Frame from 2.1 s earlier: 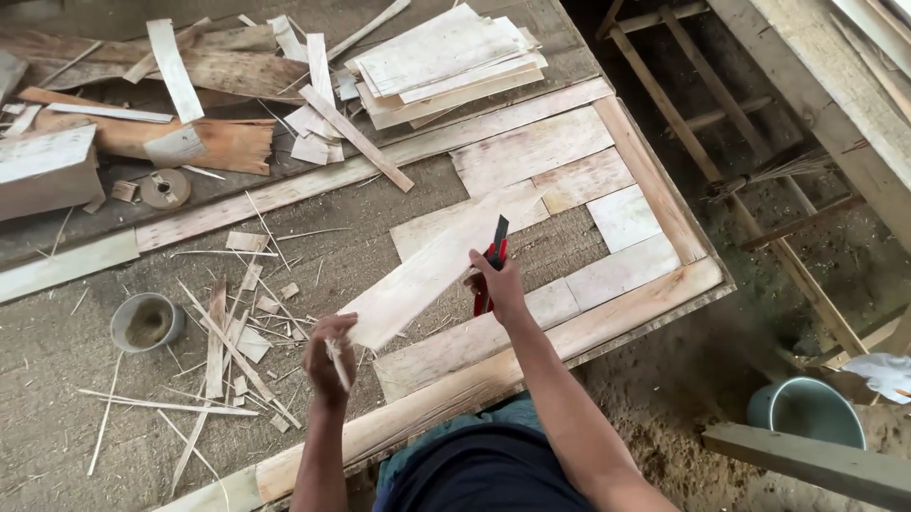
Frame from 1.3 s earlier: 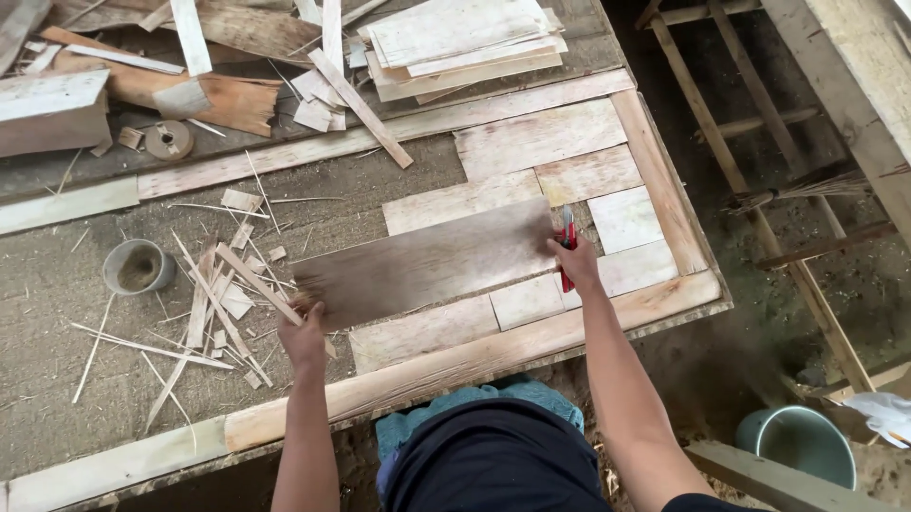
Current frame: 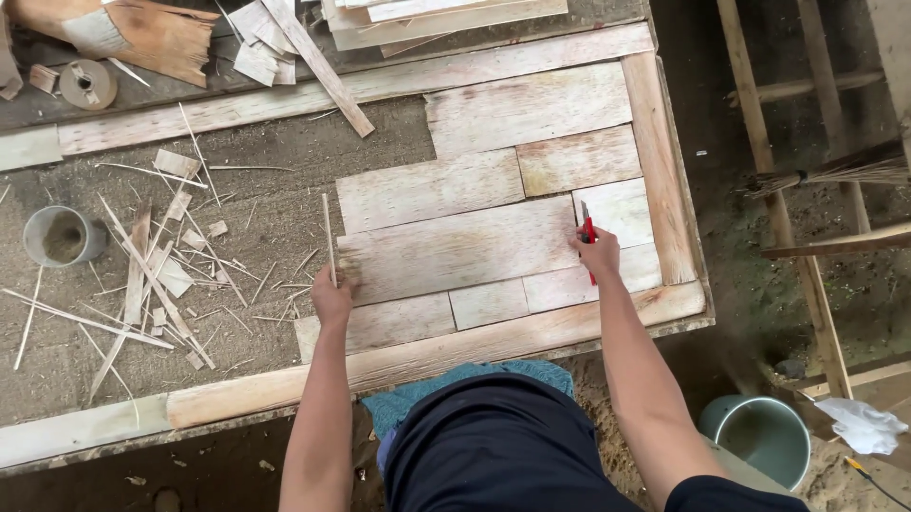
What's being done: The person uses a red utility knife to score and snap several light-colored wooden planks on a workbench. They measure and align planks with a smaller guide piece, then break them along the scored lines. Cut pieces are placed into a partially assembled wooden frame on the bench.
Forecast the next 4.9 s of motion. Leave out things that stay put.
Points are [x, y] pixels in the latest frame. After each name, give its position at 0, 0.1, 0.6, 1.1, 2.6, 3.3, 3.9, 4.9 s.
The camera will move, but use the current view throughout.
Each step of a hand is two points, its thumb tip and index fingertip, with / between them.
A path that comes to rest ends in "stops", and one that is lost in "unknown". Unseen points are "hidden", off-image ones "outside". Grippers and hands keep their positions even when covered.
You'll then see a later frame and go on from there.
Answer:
red utility knife: [589, 236] [590, 235] [589, 231] [591, 229] [473, 237] [466, 232] [467, 233] [470, 248]
narrow wooden guide strip: [329, 242] [332, 242] [335, 239] [343, 263] [404, 237] [404, 237] [404, 238] [409, 230]
left hand: [356, 281]/[341, 270] [357, 283]/[343, 271] [357, 279]/[345, 268] [358, 281]/[344, 267] [421, 253]/[396, 248] stops
right hand: [569, 242]/[575, 232] [572, 241]/[577, 231] [573, 237]/[577, 227] [574, 236]/[579, 226] [464, 248]/[477, 250] [460, 243]/[470, 245] [462, 243]/[472, 245] [466, 260]/[476, 263]

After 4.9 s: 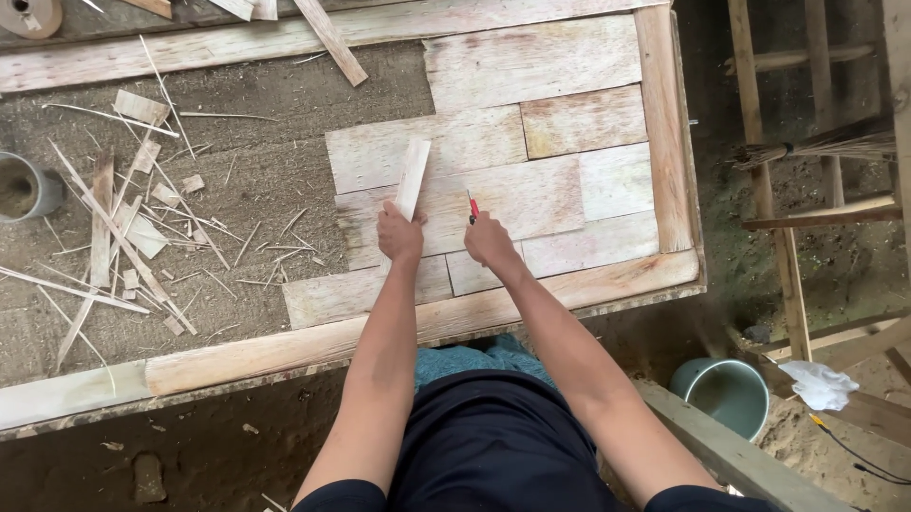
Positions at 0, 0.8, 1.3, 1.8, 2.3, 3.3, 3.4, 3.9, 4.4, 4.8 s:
red utility knife: [474, 213] [487, 268] [603, 209] [604, 202] [536, 212] [408, 176] [409, 178] [400, 175] [386, 169] [347, 180]
wide light wooden plank: [461, 212] [461, 212] [467, 212] [465, 214] [392, 226] [263, 223] [266, 221] [268, 216] [240, 202] [240, 202]
narrow wooden guide strip: [408, 192] [404, 190] [338, 202] [331, 204] [247, 225] [114, 247] [123, 243] [143, 238] [140, 251] [196, 234]
left hand: [423, 218]/[394, 213] [420, 214]/[396, 213] [353, 229]/[347, 236] [363, 241]/[336, 237] [280, 255]/[255, 257] [149, 279]/[136, 278] [157, 275]/[144, 276] [180, 271]/[154, 269] [155, 244]/[153, 241] [175, 225]/[197, 223]
right hand: [469, 225]/[479, 229] [478, 282]/[487, 286] [580, 222]/[596, 216] [581, 221]/[592, 216] [511, 230]/[521, 224] [391, 199]/[402, 185] [392, 201]/[405, 187] [385, 198]/[393, 186] [371, 192]/[383, 180] [343, 194]/[345, 180]

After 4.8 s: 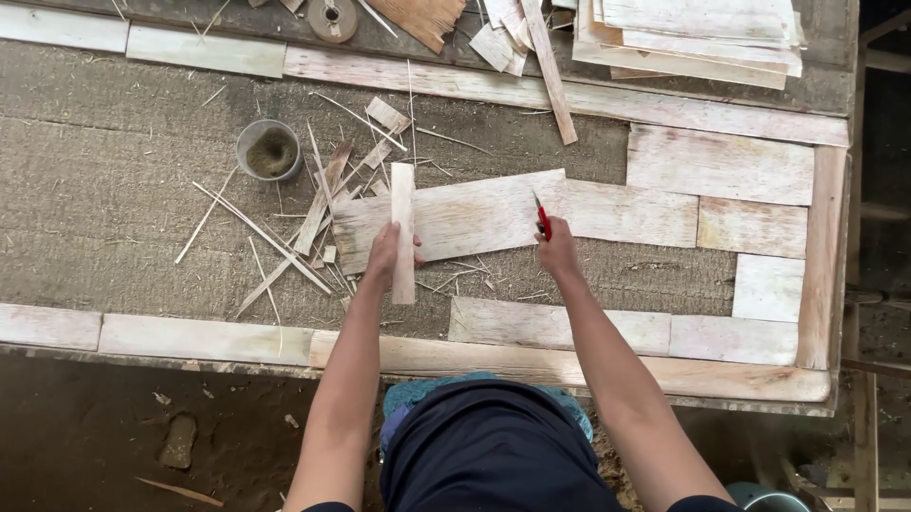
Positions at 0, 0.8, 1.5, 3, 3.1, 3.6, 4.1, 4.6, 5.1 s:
narrow wooden guide strip: [403, 233] [434, 221] [418, 238] [451, 227] stops
left hand: [393, 222]/[404, 224] [424, 237]/[425, 217] [435, 256]/[406, 224] [462, 263]/[456, 209] stops

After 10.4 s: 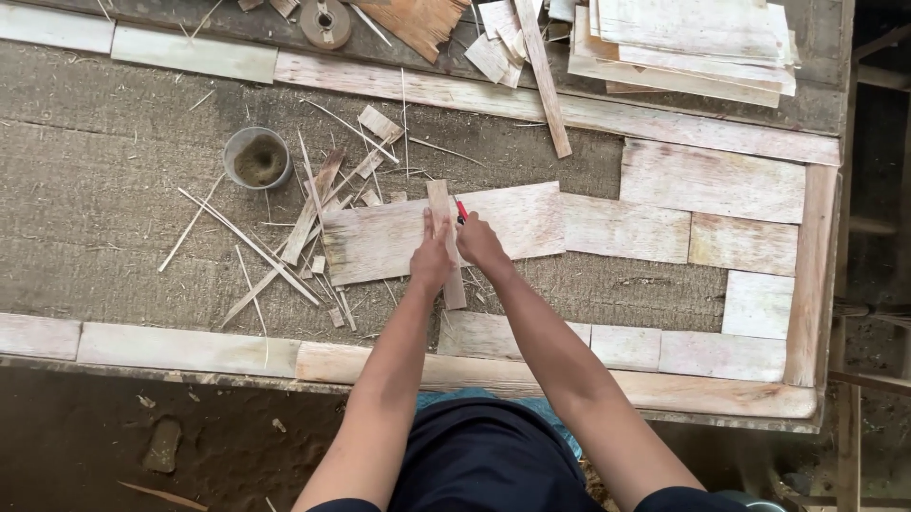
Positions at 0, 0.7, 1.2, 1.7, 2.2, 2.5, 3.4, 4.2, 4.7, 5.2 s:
red utility knife: [463, 213] [459, 253] [475, 280] [462, 224] [453, 219] [450, 241] [466, 240] [454, 213] [452, 214] [450, 224]
right hand: [456, 225]/[469, 227] [449, 269]/[462, 272] [464, 292]/[474, 287] [459, 232]/[464, 208] [443, 227]/[453, 206] [441, 253]/[451, 228] [462, 248]/[466, 224] [445, 222]/[450, 201] [441, 222]/[446, 200] [440, 232]/[447, 210]

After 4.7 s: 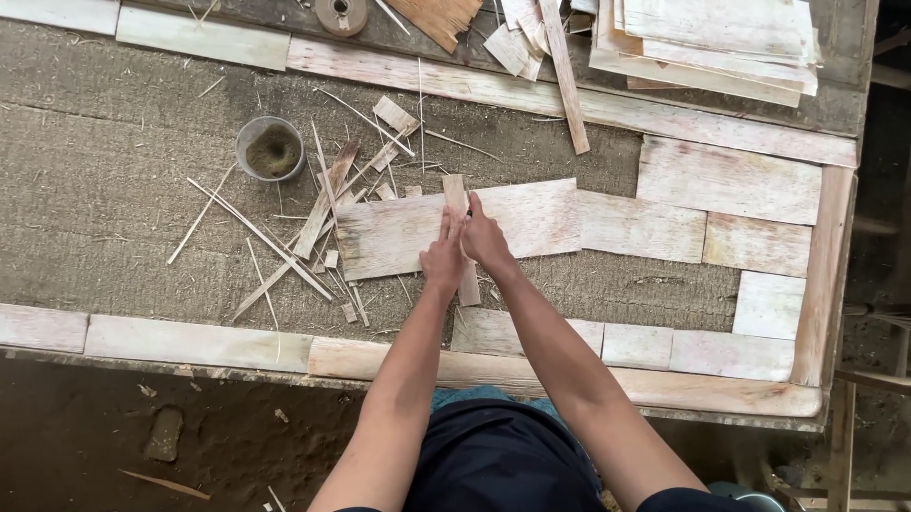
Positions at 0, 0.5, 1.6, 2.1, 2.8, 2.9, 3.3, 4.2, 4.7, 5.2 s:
red utility knife: [471, 210] [468, 220] [493, 242] [473, 205] [476, 247] [480, 261] [485, 286] [541, 269] [548, 275] [603, 288]
wide light wooden plank: [458, 229] [458, 229] [458, 229] [458, 229] [458, 229] [458, 229] [458, 229] [458, 229] [475, 233] [565, 239]
narrow wooden guide strip: [461, 239] [461, 238] [461, 239] [461, 238] [461, 239] [461, 238] [460, 235] [388, 189] [390, 196] [405, 203]
left hand: [463, 262]/[464, 221] [462, 261]/[465, 222] [467, 262]/[463, 220] [467, 261]/[464, 220] [461, 254]/[462, 220] [464, 258]/[462, 219] [468, 262]/[463, 217] [425, 247]/[416, 217] [441, 236]/[430, 231] [497, 208]/[480, 217]
right hand: [460, 219]/[465, 195] [458, 228]/[464, 205] [481, 253]/[492, 250] [460, 218]/[476, 223] [466, 259]/[478, 262] [465, 271]/[477, 277] [474, 298]/[486, 302] [521, 260]/[524, 262] [541, 257]/[544, 263] [600, 262]/[596, 272]

